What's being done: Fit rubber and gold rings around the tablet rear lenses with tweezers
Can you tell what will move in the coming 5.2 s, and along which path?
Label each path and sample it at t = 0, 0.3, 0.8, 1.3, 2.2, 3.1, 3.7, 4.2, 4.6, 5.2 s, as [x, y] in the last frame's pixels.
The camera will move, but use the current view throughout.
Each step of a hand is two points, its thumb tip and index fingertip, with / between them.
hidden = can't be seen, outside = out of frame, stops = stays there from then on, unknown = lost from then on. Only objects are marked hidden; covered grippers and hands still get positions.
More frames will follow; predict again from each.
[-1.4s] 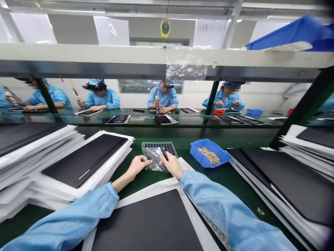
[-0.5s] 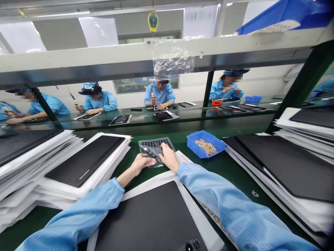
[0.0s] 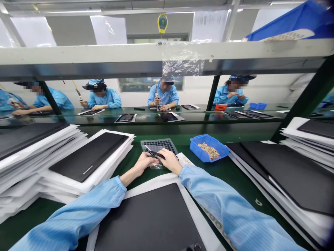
black tweezers: [157, 154] [157, 157] [163, 152] outside outside [227, 241] outside outside outside [231, 246]
clear sheet of black rubber rings: [158, 151] [158, 151] [156, 152] [151, 161] stops
black tablet back cover: [148, 225] [148, 225] [148, 225] [148, 225] [148, 225] [142, 225] stops
small black rubber ring: hidden [147, 155] [156, 156] outside outside [199, 241] [201, 250] stops
right hand: [158, 156]/[156, 157] [159, 159]/[157, 159] [160, 152]/[161, 156] outside outside [206, 232]/[209, 236] [208, 239]/[214, 248] [210, 240]/outside [208, 237]/[214, 250] [207, 234]/[215, 248]

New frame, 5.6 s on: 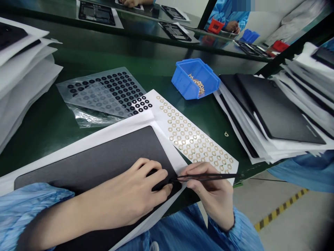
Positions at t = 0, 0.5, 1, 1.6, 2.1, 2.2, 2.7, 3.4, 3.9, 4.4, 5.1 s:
black tweezers: [206, 177] [206, 180] [168, 107] [85, 104] [93, 71] [106, 66] [131, 76] [127, 85] [124, 83] [129, 79] [130, 76]
clear sheet of black rubber rings: [104, 97] [104, 97] [104, 97] [98, 98] [93, 99] [98, 99] [116, 88] [122, 86] stops
black tablet back cover: [98, 185] [98, 185] [103, 194] [98, 184] stops
left hand: [158, 197]/[172, 190] [157, 196]/[169, 191] [154, 200]/[162, 194] [54, 116]/[64, 116] [75, 127]/[89, 125] [80, 129]/[94, 128] [107, 113]/[112, 104] [107, 103]/[106, 90] [110, 105]/[113, 92] [110, 102]/[111, 92] [123, 103]/[116, 91]
right hand: [185, 179]/[189, 176] [192, 180]/[193, 182] [134, 128]/[145, 131] [70, 114]/[80, 119] [70, 78]/[92, 97] [91, 76]/[108, 90] [121, 78]/[129, 90] [125, 89]/[128, 92] [119, 86]/[127, 90] [127, 82]/[129, 84] [128, 79]/[133, 79]

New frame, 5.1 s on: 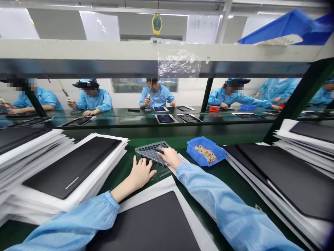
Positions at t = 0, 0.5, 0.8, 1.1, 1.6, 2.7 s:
black tweezers: [160, 151] [162, 148] [162, 147] [162, 145] [164, 145] hidden
left hand: [155, 170]/[151, 161] [153, 168]/[151, 159] [151, 166]/[151, 157] [151, 166]/[151, 158] [150, 161]/[149, 154] [151, 159]/[151, 153]
right hand: [159, 153]/[161, 152] [163, 151]/[164, 148] [164, 150]/[165, 147] stops

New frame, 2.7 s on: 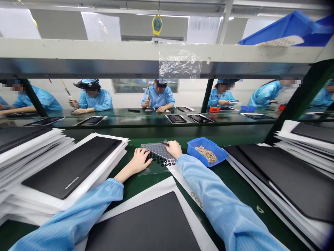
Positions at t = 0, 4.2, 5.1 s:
black tweezers: hidden [171, 140] [187, 115]
left hand: [152, 159]/[151, 153] [142, 144]/[141, 142] [155, 149]/[153, 148]

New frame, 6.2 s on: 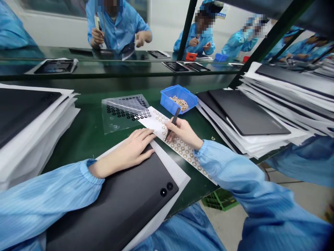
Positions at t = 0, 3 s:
black tweezers: [173, 123] [298, 130]
right hand: [164, 124]/[170, 128] [290, 123]/[280, 134]

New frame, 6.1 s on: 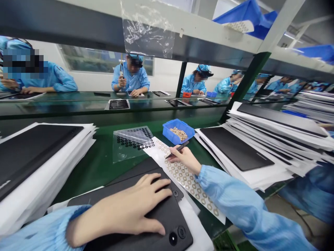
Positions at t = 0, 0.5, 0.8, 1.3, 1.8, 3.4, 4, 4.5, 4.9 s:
black tweezers: [177, 149] [178, 149] [178, 150] [188, 174] [192, 176] [201, 186] [194, 122] [183, 116] [140, 135]
black tablet back cover: [130, 220] [124, 214] [120, 209] [114, 210] [117, 206] [115, 207] [125, 214] stops
small gold ring: hidden hidden [167, 161] [177, 196] [176, 195] [176, 190] [180, 131] hidden hidden
left hand: [168, 235]/[176, 195] [163, 240]/[183, 232] [172, 224]/[177, 208] [170, 217]/[177, 213] [178, 217]/[178, 211] [170, 214]/[176, 203] [162, 190]/[162, 186] [113, 140]/[109, 142] [118, 143]/[115, 146]
right hand: [169, 147]/[172, 153] [170, 147]/[174, 153] [170, 148]/[174, 153] [183, 167]/[185, 180] [184, 170]/[187, 181] [189, 186]/[188, 185] [187, 122]/[189, 125] [180, 116]/[181, 117] [145, 137]/[151, 138]

